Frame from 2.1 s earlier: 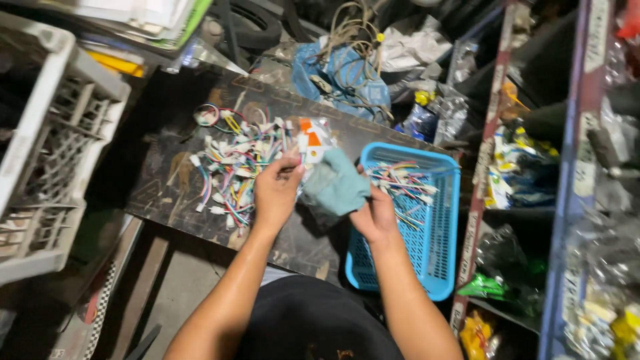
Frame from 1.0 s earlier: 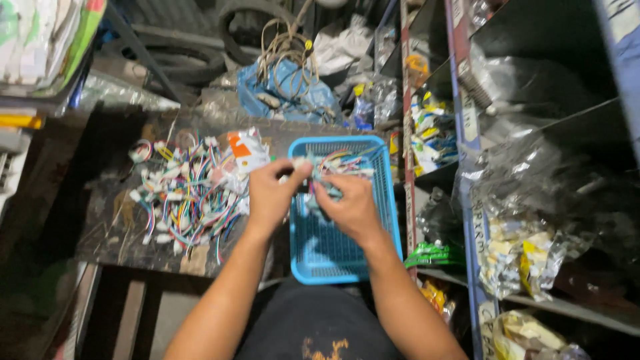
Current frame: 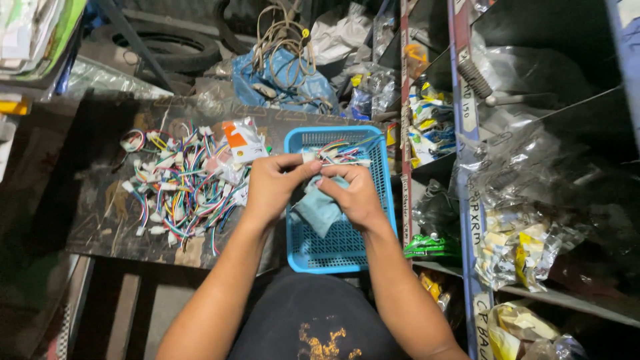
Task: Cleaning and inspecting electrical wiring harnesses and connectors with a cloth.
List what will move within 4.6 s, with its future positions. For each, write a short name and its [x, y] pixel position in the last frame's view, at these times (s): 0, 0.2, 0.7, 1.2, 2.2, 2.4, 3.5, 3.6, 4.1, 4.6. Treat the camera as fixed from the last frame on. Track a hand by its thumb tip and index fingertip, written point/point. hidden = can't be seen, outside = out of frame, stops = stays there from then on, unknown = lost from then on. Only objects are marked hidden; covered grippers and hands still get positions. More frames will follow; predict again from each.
light blue cloth: [318, 208] [319, 213] [326, 219] [306, 230] [290, 192] [288, 191] [302, 198] [305, 202] [370, 179] [328, 200]
multicolored wire harness with white connectors: [313, 172] [313, 177] [303, 203] [296, 211] [305, 152] [304, 149] [300, 169] [304, 168] [315, 173] [317, 172]
left hand: [316, 167]/[315, 166] [321, 173]/[316, 169] [313, 182]/[309, 181] [295, 186]/[297, 186] [289, 166]/[276, 156] [284, 168]/[268, 160] [293, 192]/[282, 190] [299, 193]/[291, 190] [301, 192]/[300, 185] [316, 191]/[313, 160]
right hand: [321, 183]/[315, 176] [318, 184]/[310, 181] [315, 196]/[304, 189] [305, 209]/[305, 207] [300, 168]/[297, 157] [300, 165]/[297, 160] [299, 178]/[298, 176] [305, 178]/[300, 175] [394, 161]/[381, 157] [339, 173]/[329, 173]

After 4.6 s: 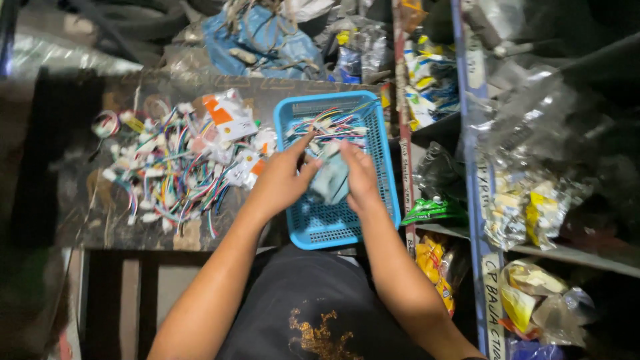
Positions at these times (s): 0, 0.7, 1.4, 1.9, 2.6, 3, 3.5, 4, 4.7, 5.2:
light blue cloth: [331, 174] [247, 177] [243, 183] [260, 161] [321, 175] [327, 182] [331, 186] [336, 190] [332, 188] [358, 146]
red, white and blue wire harness with white connectors: hidden hidden [208, 168] [235, 142] [327, 165] [327, 160] [334, 162] [334, 152] [274, 149] [300, 138]
left hand: [321, 166]/[314, 134] [232, 180]/[227, 174] [199, 173]/[193, 169] [231, 160]/[230, 159] [321, 183]/[316, 180] [322, 183]/[315, 177] [326, 183]/[322, 181] [319, 155]/[315, 153] [243, 109]/[252, 110] [275, 120]/[285, 119]
right hand: [341, 145]/[330, 146] [254, 174]/[248, 161] [255, 170]/[250, 162] [290, 147]/[276, 131] [335, 163]/[328, 159] [337, 159]/[325, 161] [342, 159]/[333, 162] [342, 151]/[337, 156] [331, 170]/[325, 172] [385, 125]/[373, 120]

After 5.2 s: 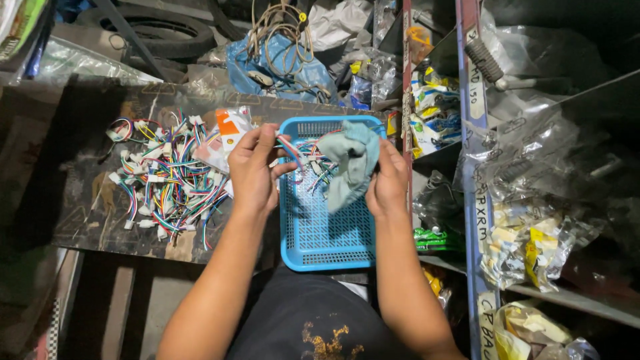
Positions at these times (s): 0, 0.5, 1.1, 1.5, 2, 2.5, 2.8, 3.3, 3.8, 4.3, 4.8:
light blue cloth: [349, 163] [323, 143] [317, 164] [321, 164] [325, 166] [317, 142] [318, 140] [317, 150] [327, 154] [320, 145] [301, 172]
red, white and blue wire harness with white connectors: [289, 149] [325, 158] [326, 169] [280, 148] [286, 144] [309, 166] [311, 164] [298, 161] [292, 148] [313, 162] [271, 154]
left hand: [265, 130]/[276, 130] [319, 154]/[317, 146] [318, 161]/[311, 163] [244, 121]/[250, 133] [246, 124]/[254, 137] [304, 145]/[300, 151] [311, 148]/[304, 152] [291, 137]/[288, 145] [265, 128]/[266, 142] [312, 149]/[300, 161] [248, 139]/[248, 152]
right hand: [378, 144]/[366, 139] [327, 163]/[339, 146] [317, 170]/[336, 157] [324, 170]/[343, 158] [327, 178]/[333, 166] [317, 170]/[322, 165] [318, 167]/[323, 161] [313, 171]/[330, 166] [327, 169]/[334, 161] [315, 172]/[326, 158] [305, 188]/[318, 173]

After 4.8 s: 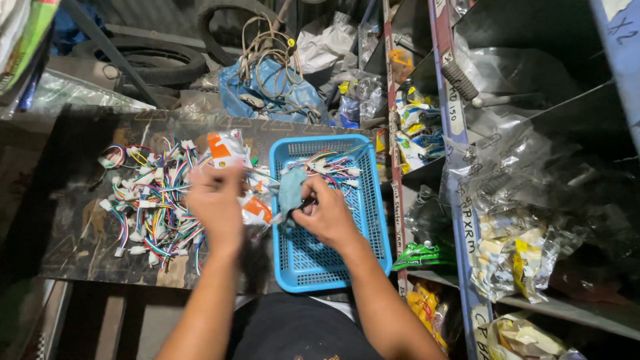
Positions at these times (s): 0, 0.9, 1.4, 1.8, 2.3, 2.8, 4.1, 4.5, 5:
light blue cloth: [290, 194] [324, 213] [301, 241] [321, 224] [294, 237] [229, 219] [278, 225] [297, 229] [292, 208]
red, white and blue wire harness with white connectors: [260, 177] [301, 192] [290, 197] [312, 184] hidden hidden hidden hidden hidden
yellow and purple wire harness with white connectors: hidden hidden hidden hidden hidden [149, 188] [263, 210] [292, 226] [280, 225]
left hand: [237, 164]/[237, 176] [286, 183]/[288, 188] [266, 177]/[271, 177] [299, 185]/[294, 177] [263, 207]/[263, 204] [155, 188]/[145, 181] [266, 215]/[271, 201] [287, 245]/[296, 221] [266, 249]/[274, 211]
right hand: [295, 210]/[307, 195] [350, 172]/[330, 170] [294, 210]/[292, 228] [335, 191]/[328, 205] [290, 222]/[290, 208] [231, 204]/[228, 194] [288, 204]/[284, 191] [296, 216]/[291, 215] [289, 225]/[282, 222]

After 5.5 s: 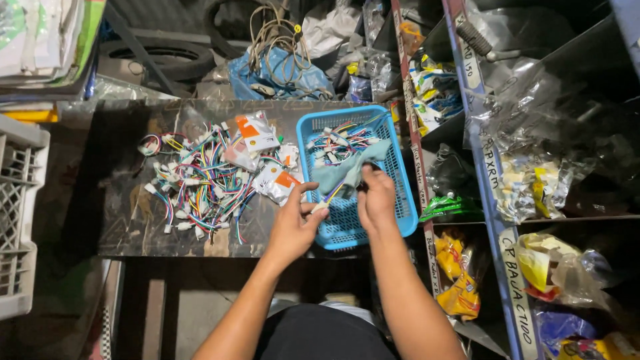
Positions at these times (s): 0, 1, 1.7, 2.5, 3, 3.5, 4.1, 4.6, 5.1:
light blue cloth: [345, 170] [334, 186] [337, 184] [357, 177] [350, 188] [346, 199] [368, 195] [367, 198] [364, 174]
yellow and purple wire harness with white connectors: [333, 196] [319, 201] [324, 198] [336, 186] [343, 172] [360, 179] [366, 179] [374, 177] [345, 165]
left hand: [325, 210]/[315, 186] [320, 210]/[319, 198] [322, 202]/[321, 195] [325, 195]/[325, 191] [324, 193]/[325, 185] [332, 208]/[323, 194] [347, 202]/[338, 186] [351, 209]/[353, 188] [341, 179]/[338, 165]
right hand: [365, 170]/[365, 179] [331, 200]/[326, 193] [335, 192]/[330, 189] [351, 186]/[348, 183] [364, 188]/[365, 180] [338, 197]/[339, 189] [359, 200]/[352, 191] [364, 198]/[354, 193] [355, 168]/[352, 161]

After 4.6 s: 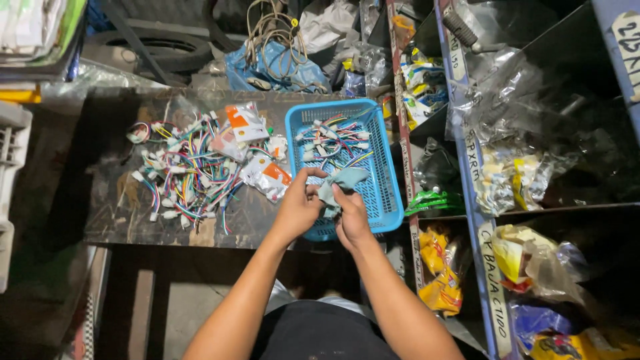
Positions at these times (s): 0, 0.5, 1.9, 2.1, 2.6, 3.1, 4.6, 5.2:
light blue cloth: [340, 186] [337, 161] [372, 140] [316, 142] [305, 157] [364, 144] [309, 191] [236, 170]
yellow and purple wire harness with white connectors: [347, 165] [317, 151] [325, 131] [330, 122] [302, 135] [324, 151] [321, 143] hidden
left hand: [322, 196]/[325, 175] [311, 164]/[308, 150] [297, 140]/[296, 131] [293, 139]/[293, 123] [278, 162]/[279, 133] [294, 164]/[292, 141] [315, 137]/[311, 126] [213, 175]/[212, 160]
right hand: [337, 186]/[328, 181] [329, 155]/[327, 148] [386, 134]/[377, 129] [317, 142]/[318, 131] [291, 158]/[287, 158] [378, 139]/[369, 130] [305, 172]/[299, 178] [235, 160]/[231, 173]

